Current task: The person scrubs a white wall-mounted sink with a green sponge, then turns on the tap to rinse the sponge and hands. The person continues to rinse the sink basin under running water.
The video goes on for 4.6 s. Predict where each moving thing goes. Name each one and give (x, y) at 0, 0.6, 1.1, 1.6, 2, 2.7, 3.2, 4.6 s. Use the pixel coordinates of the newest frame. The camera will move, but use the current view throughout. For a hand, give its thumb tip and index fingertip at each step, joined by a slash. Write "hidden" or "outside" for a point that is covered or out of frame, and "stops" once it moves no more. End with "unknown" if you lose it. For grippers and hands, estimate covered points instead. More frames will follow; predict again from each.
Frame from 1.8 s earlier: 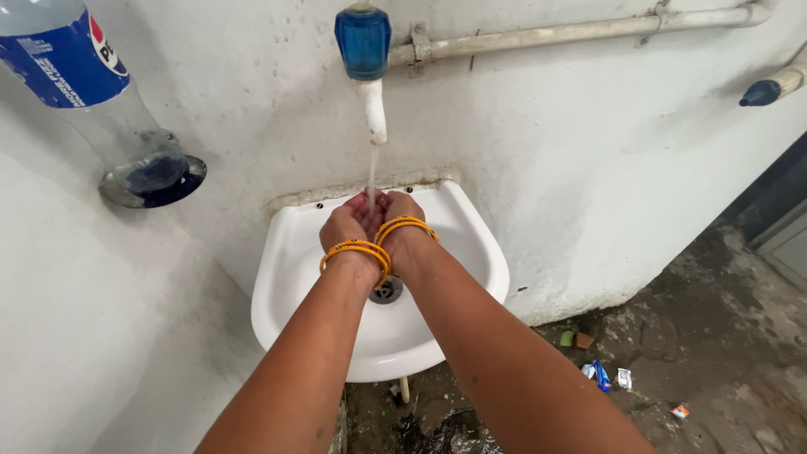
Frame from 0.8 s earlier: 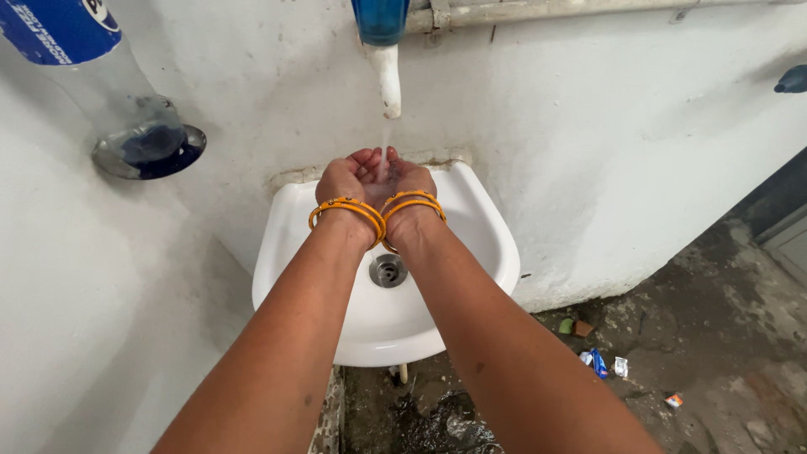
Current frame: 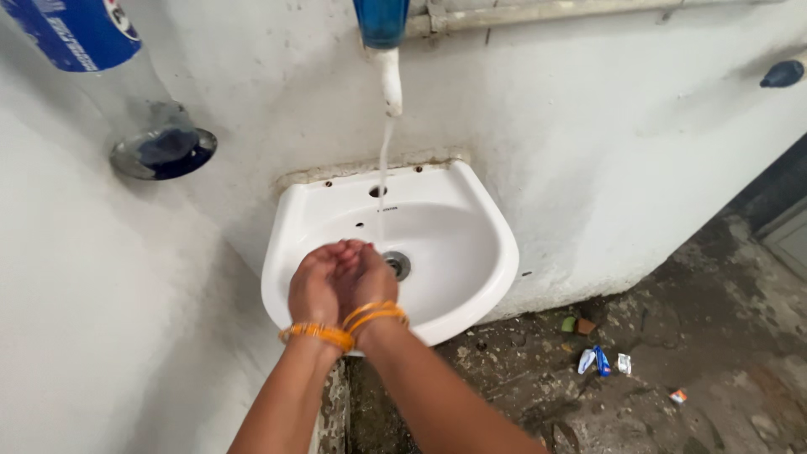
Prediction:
left hand: (333, 261)/(345, 250) (507, 275)/(487, 241) (362, 349)/(352, 316) (328, 274)/(327, 260) (355, 181)/(367, 177) (344, 186)/(355, 175) (349, 170)/(361, 157) (508, 441)/(530, 439)
right hand: (369, 242)/(353, 244) (500, 229)/(489, 205) (438, 304)/(446, 316) (368, 274)/(359, 273) (402, 186)/(384, 176) (392, 188)/(388, 180) (393, 163)/(385, 157) (547, 447)/(522, 433)

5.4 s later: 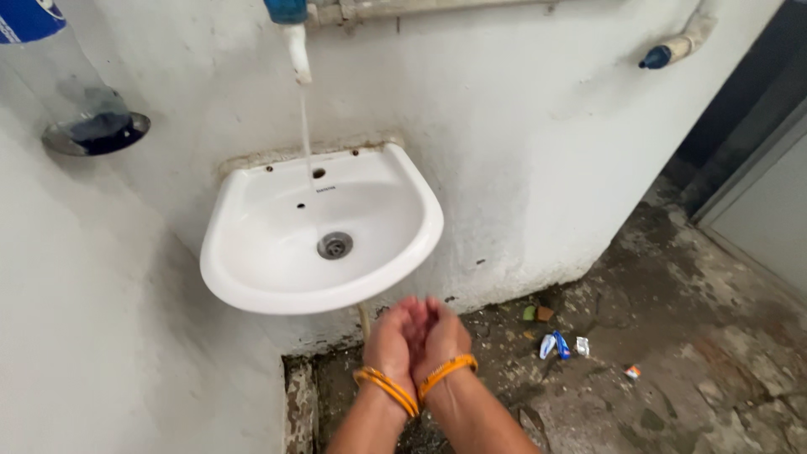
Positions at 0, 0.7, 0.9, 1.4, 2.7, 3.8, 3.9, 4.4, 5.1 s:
left hand: (406, 310)/(414, 310) (298, 146)/(311, 138) (296, 149)/(310, 137) (295, 151)/(309, 139) (284, 202)/(297, 186) (264, 378)/(283, 361) (265, 399)/(286, 383) (231, 313)/(254, 301) (262, 194)/(280, 181)
right hand: (435, 303)/(430, 308) (344, 147)/(335, 133) (342, 147)/(334, 133) (341, 153)/(336, 141) (328, 186)/(315, 177) (327, 379)/(318, 361) (328, 397)/(321, 380) (298, 302)/(280, 288) (323, 179)/(304, 172)

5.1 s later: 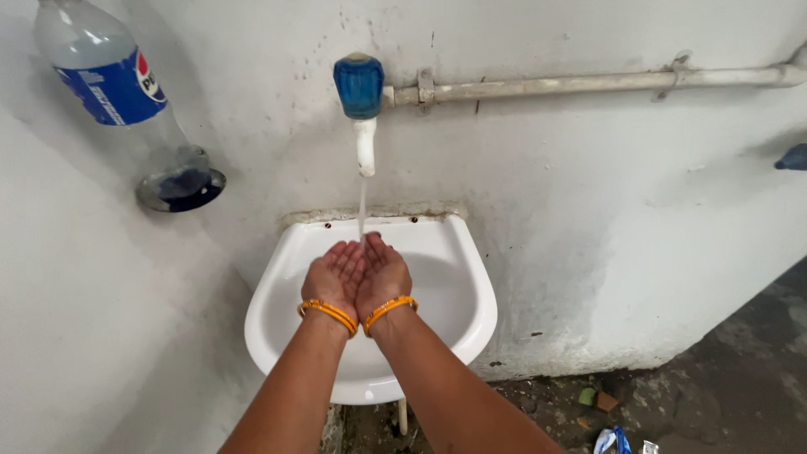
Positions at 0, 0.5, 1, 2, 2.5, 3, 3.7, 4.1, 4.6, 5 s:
left hand: (328, 255)/(346, 243) (336, 225)/(350, 213) (332, 218)/(343, 205) (328, 252)/(336, 233) (238, 410)/(253, 392) (237, 391)/(254, 380) (352, 251)/(363, 242) (335, 229)/(346, 216) (329, 234)/(334, 215) (329, 236)/(335, 217)
right hand: (387, 246)/(370, 236) (388, 215)/(374, 203) (382, 209)/(373, 200) (373, 233)/(357, 225) (293, 383)/(272, 375) (289, 389)/(271, 386) (399, 245)/(382, 239) (388, 210)/(376, 204) (376, 222)/(370, 215) (374, 224)/(370, 217)

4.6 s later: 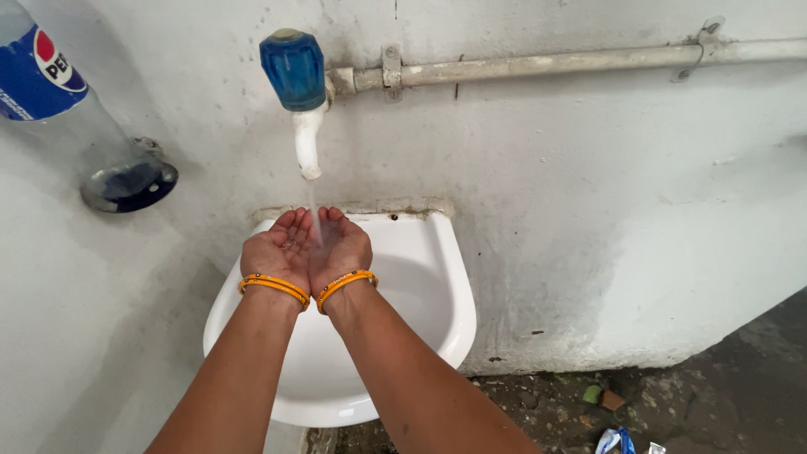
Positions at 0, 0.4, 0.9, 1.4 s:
left hand: (283, 237)/(290, 214) (284, 238)/(292, 215) (284, 235)/(293, 211) (438, 325)/(459, 309)
right hand: (340, 222)/(331, 214) (336, 225)/(331, 217) (336, 220)/(331, 213) (513, 328)/(486, 301)

